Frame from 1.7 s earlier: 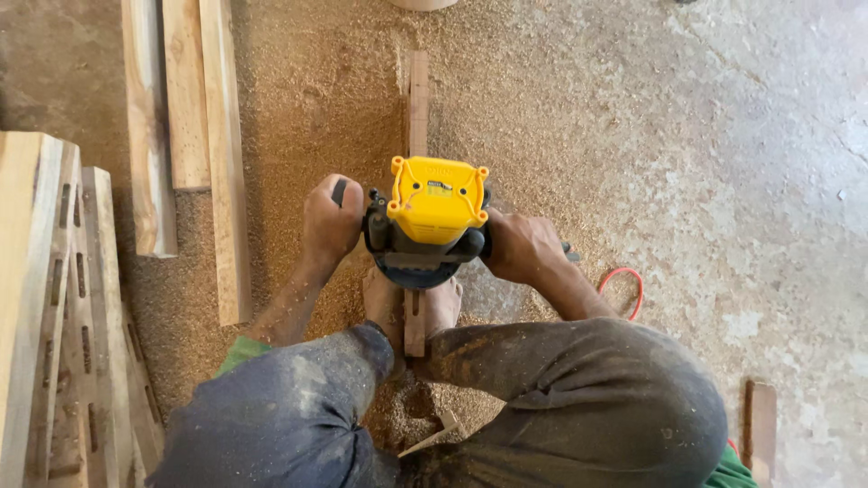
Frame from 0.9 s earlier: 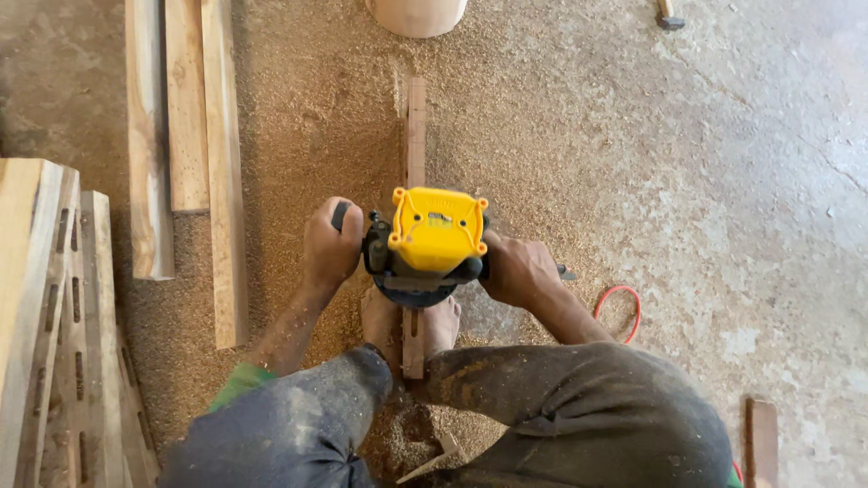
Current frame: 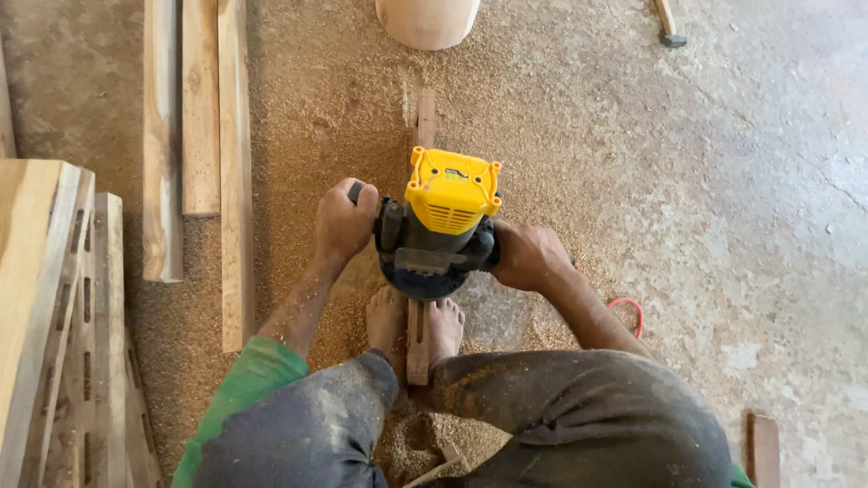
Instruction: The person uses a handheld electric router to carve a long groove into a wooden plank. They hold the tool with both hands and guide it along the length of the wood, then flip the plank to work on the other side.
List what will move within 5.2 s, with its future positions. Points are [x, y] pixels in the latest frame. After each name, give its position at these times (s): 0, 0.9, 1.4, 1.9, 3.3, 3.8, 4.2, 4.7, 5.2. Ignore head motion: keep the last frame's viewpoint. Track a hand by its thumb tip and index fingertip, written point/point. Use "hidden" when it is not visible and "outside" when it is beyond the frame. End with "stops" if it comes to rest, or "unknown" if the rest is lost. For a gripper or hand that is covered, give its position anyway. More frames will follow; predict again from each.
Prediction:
yellow and black electric router: [439, 221] [438, 257] [439, 253] [439, 233] [439, 215] [439, 220] [439, 238] [438, 231] [439, 222]
left hand: [367, 189]/[367, 198] [363, 211]/[365, 216] [365, 207]/[367, 213] [366, 198]/[367, 204] [366, 184]/[367, 198] [366, 184]/[367, 194] [366, 193]/[368, 200] [368, 188]/[368, 195] [368, 182]/[369, 190]

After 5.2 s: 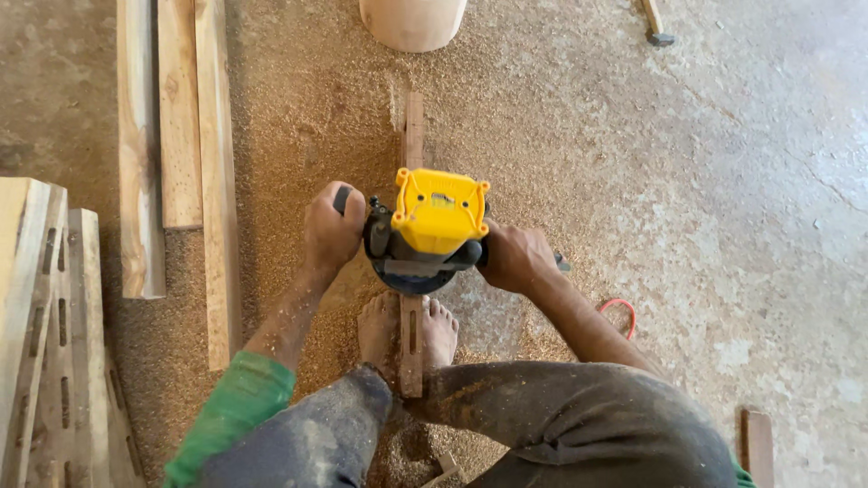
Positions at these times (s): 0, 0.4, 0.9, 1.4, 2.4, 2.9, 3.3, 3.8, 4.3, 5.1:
yellow and black electric router: [430, 229] [431, 204] [433, 199] [428, 214] [425, 253] [421, 276] [423, 304] [429, 242] [424, 204] [425, 204]
narrow slotted wooden plank: [411, 332] [411, 332] [411, 332] [411, 332] [411, 332] [411, 332] [411, 332] [410, 351] [410, 333] [410, 333]
left hand: [355, 191]/[357, 198] [357, 174]/[357, 185] [358, 171]/[358, 183] [355, 180]/[356, 189] [352, 215]/[353, 219] [346, 240]/[349, 242] [346, 265]/[349, 266] [351, 210]/[351, 218] [348, 180]/[348, 194] [349, 176]/[351, 185]
right hand: [475, 249]/[487, 244] [473, 240]/[486, 229] [469, 239]/[486, 227] [476, 241]/[486, 234] [471, 261]/[483, 257] [468, 281]/[481, 279] [475, 302]/[478, 294] [472, 268]/[486, 259] [467, 240]/[481, 222] [466, 233]/[485, 224]

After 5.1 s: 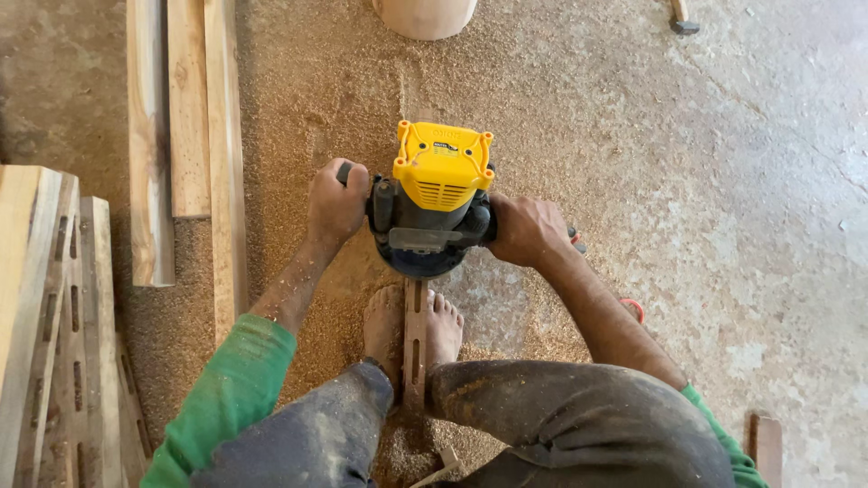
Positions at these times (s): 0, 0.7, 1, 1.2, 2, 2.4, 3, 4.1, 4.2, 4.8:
yellow and black electric router: [434, 198] [432, 203] [435, 212] [434, 218] [432, 254] [435, 276] [436, 236] [433, 266] [435, 274] [436, 259]
left hand: [357, 168]/[358, 177] [357, 172]/[358, 180] [359, 179]/[360, 185] [358, 183]/[359, 188] [354, 219]/[356, 222] [355, 239]/[356, 241] [356, 206]/[356, 218] [355, 229]/[358, 234] [355, 232]/[358, 238] [359, 220]/[360, 225]
right hand: [475, 228]/[494, 219] [476, 225]/[492, 219] [480, 229]/[494, 226] [483, 232]/[496, 229] [479, 262]/[490, 252] [485, 281]/[497, 271] [480, 267]/[490, 256] [483, 279]/[493, 268] [482, 282]/[493, 270] [485, 278]/[492, 261]

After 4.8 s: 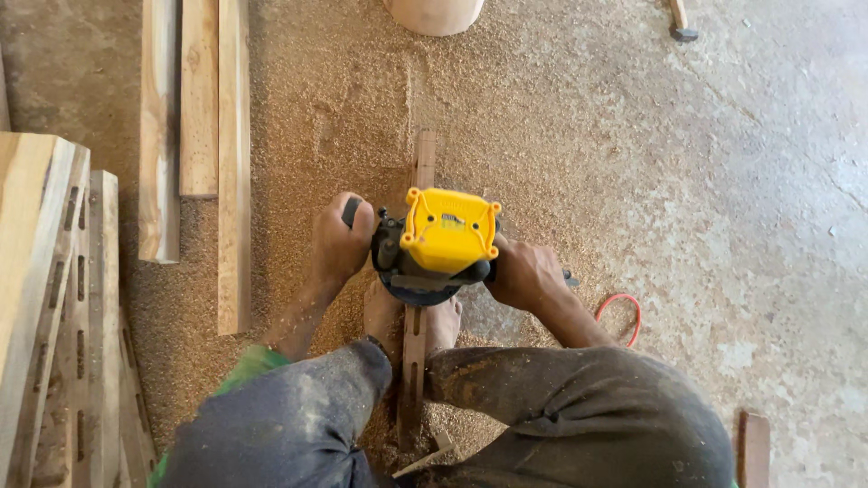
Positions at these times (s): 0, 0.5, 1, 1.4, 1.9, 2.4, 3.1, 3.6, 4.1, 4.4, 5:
yellow and black electric router: [438, 245] [439, 235] [440, 224] [439, 217] [437, 226] [433, 242] [435, 229] [436, 241] [437, 239] [441, 200] [441, 198]
left hand: [364, 203]/[365, 210] [364, 197]/[366, 204] [366, 188]/[366, 195] [366, 183]/[366, 192] [364, 188]/[364, 197] [363, 197]/[364, 206] [364, 189]/[364, 198] [365, 194]/[366, 201] [366, 190]/[367, 198] [369, 165]/[368, 175] [369, 164]/[367, 176]
right hand: [485, 266]/[492, 250] [485, 258]/[492, 248] [487, 254]/[494, 243] [485, 248]/[496, 239] [485, 254]/[493, 241] [480, 255]/[493, 251] [483, 250]/[495, 242] [484, 254]/[495, 244] [483, 251]/[493, 240] [485, 236]/[497, 228] [487, 236]/[497, 228]

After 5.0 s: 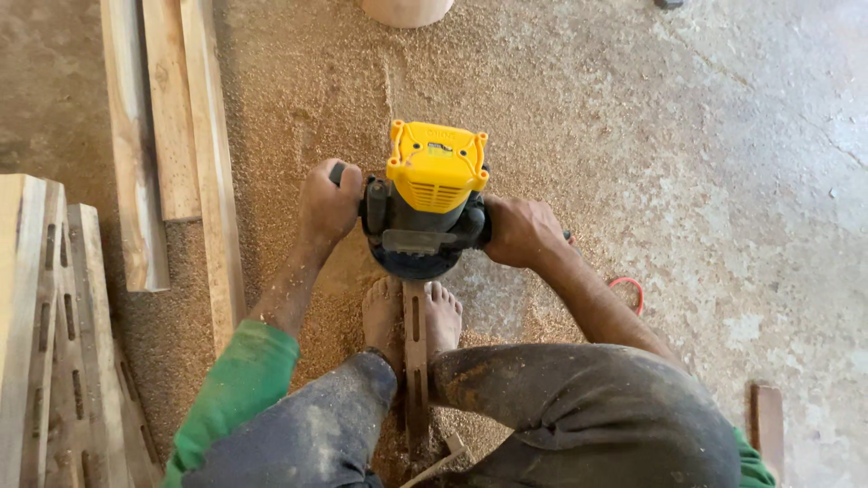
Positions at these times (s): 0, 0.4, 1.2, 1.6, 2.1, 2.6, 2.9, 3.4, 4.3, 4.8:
yellow and black electric router: [429, 198] [429, 210] [427, 193] [428, 205] [429, 218] [429, 216] [427, 191] [431, 212] [427, 213] [428, 244]
left hand: [350, 170]/[351, 182] [351, 178]/[351, 186] [350, 165]/[351, 179] [350, 176]/[352, 186] [350, 181]/[352, 190] [350, 180]/[352, 187] [350, 163]/[351, 175] [351, 177]/[352, 182] [351, 179]/[353, 184] [352, 207]/[353, 210]
right hand: [479, 232]/[488, 222] [476, 234]/[488, 224] [474, 225]/[489, 217] [476, 230]/[486, 219] [477, 233]/[486, 222] [477, 231]/[487, 220] [473, 225]/[486, 216] [478, 231]/[488, 219] [475, 229]/[482, 215] [474, 253]/[483, 243]

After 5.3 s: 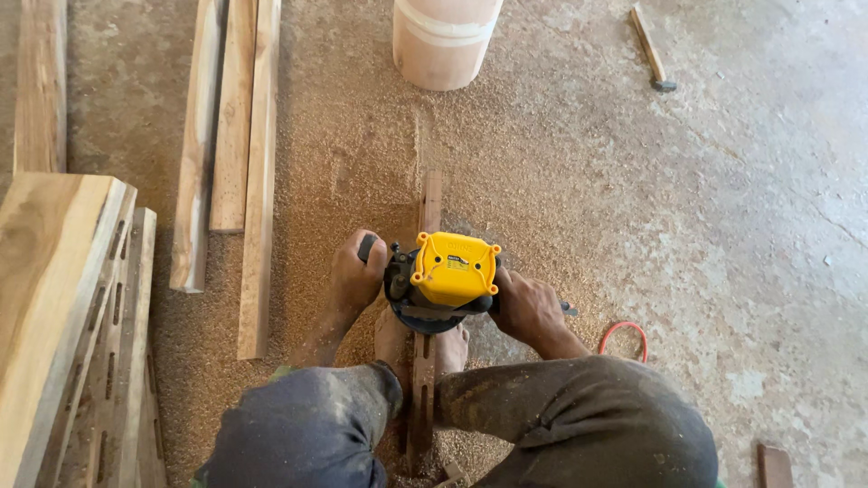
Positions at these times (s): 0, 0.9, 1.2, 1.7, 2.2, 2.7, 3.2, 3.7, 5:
yellow and black electric router: [443, 281] [447, 191] [446, 192] [445, 195] [443, 195] [446, 200] [445, 212] stops
left hand: [377, 241]/[378, 245] [379, 174]/[377, 190] [379, 172]/[377, 187] [379, 169]/[378, 182] [380, 168]/[379, 183] [384, 169]/[382, 180] [383, 176]/[380, 184] [384, 181]/[382, 187] [379, 184]/[378, 197]
right hand: [486, 290]/[498, 283] [478, 232]/[498, 213] [480, 229]/[494, 210] [480, 230]/[494, 215] [478, 229]/[495, 216] [479, 230]/[494, 218] [482, 229]/[492, 222] [483, 233]/[488, 220] [483, 248]/[495, 236]

